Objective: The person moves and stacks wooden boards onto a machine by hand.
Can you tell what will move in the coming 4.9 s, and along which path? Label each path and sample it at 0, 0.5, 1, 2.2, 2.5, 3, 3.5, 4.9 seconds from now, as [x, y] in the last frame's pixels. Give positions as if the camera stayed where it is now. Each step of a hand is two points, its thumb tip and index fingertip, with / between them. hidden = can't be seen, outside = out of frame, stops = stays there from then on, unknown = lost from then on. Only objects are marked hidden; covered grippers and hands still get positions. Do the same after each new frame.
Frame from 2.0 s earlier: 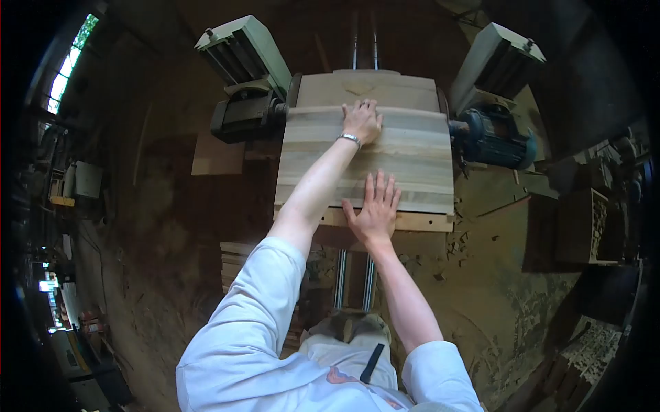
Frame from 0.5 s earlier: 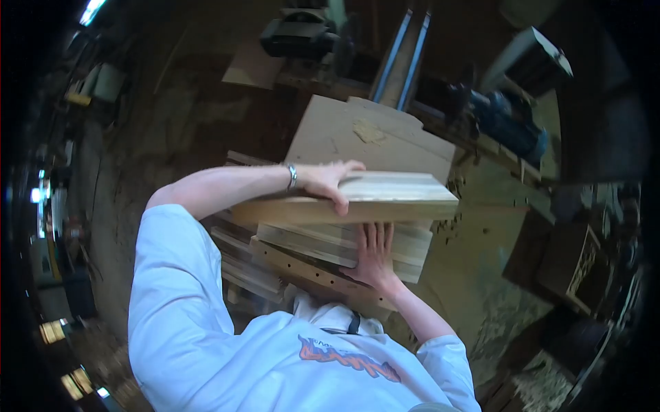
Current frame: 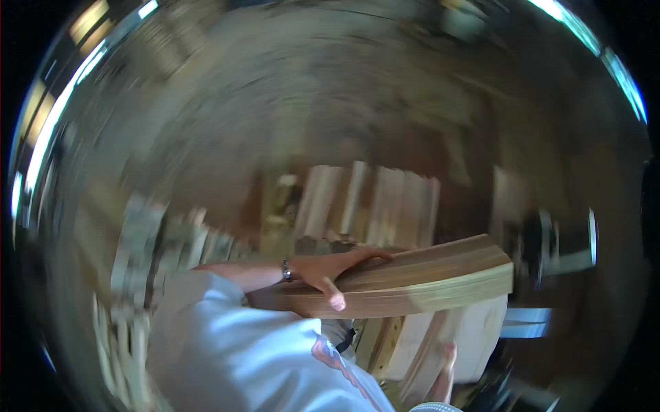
bundle of trimmed wooden boards: [387, 280] [256, 226] [172, 359] [140, 297] [155, 248] [123, 227] [123, 227] hidden
bundle of trimmed wooden boards: [431, 352] [480, 241] [184, 119] [131, 200] [127, 194] [95, 196] [174, 136] hidden
bundle of pale untrimmed boards: [318, 202] [318, 202] [318, 202] [318, 202] [318, 202] [318, 202] [318, 202] [351, 194]
bundle of grey-brown untrimmed boards: [349, 202] [349, 202] [349, 202] [349, 202] [349, 202] [349, 202] [349, 202] [376, 213]
left hand: [355, 319]/[398, 264] outside/[158, 367] outside/[115, 386] [92, 285]/[95, 305] [92, 231]/[95, 255] [107, 235]/[89, 229] [317, 209]/[317, 193] [362, 199]/[347, 179]
right hand: [445, 326]/[451, 306] [471, 218]/[466, 180] [177, 58]/[184, 77] [112, 212]/[124, 157] [112, 205]/[126, 149] [98, 192]/[115, 165] [370, 211]/[364, 220] [382, 229]/[376, 237]

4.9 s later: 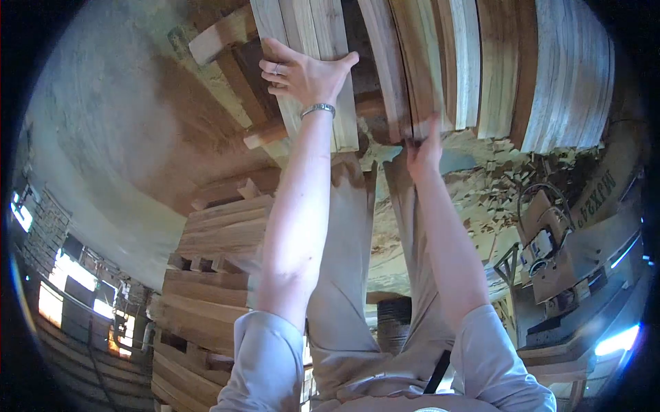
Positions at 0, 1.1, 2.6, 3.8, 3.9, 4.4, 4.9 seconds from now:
bundle of pale untrimmed boards: [307, 62] [215, 333] [554, 333] stops
bundle of grey-brown untrimmed boards: [404, 64] hidden [528, 354] [528, 347] stops
left hand: [349, 59]/[264, 43] outside/[165, 334] [545, 350]/[561, 343] [589, 344]/[587, 328] [591, 342]/[590, 326] [592, 336]/[590, 317] [599, 333]/[598, 319]
right hand: [440, 118]/[427, 117] [475, 404]/[575, 339] [500, 367]/[497, 363] [497, 354]/[496, 344] [498, 355]/[498, 345] [504, 354]/[503, 343] [512, 350]/[511, 339]

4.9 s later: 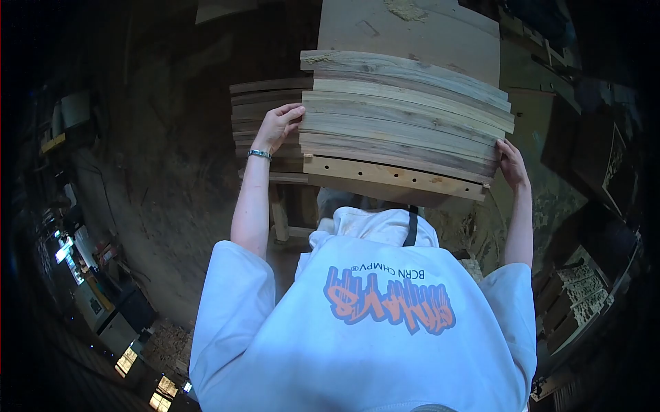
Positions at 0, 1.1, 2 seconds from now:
left hand: [299, 106]/[305, 105] [306, 79]/[308, 78] [309, 66]/[311, 68]
right hand: [500, 138]/[491, 134] [504, 116]/[495, 114] [507, 97]/[498, 95]

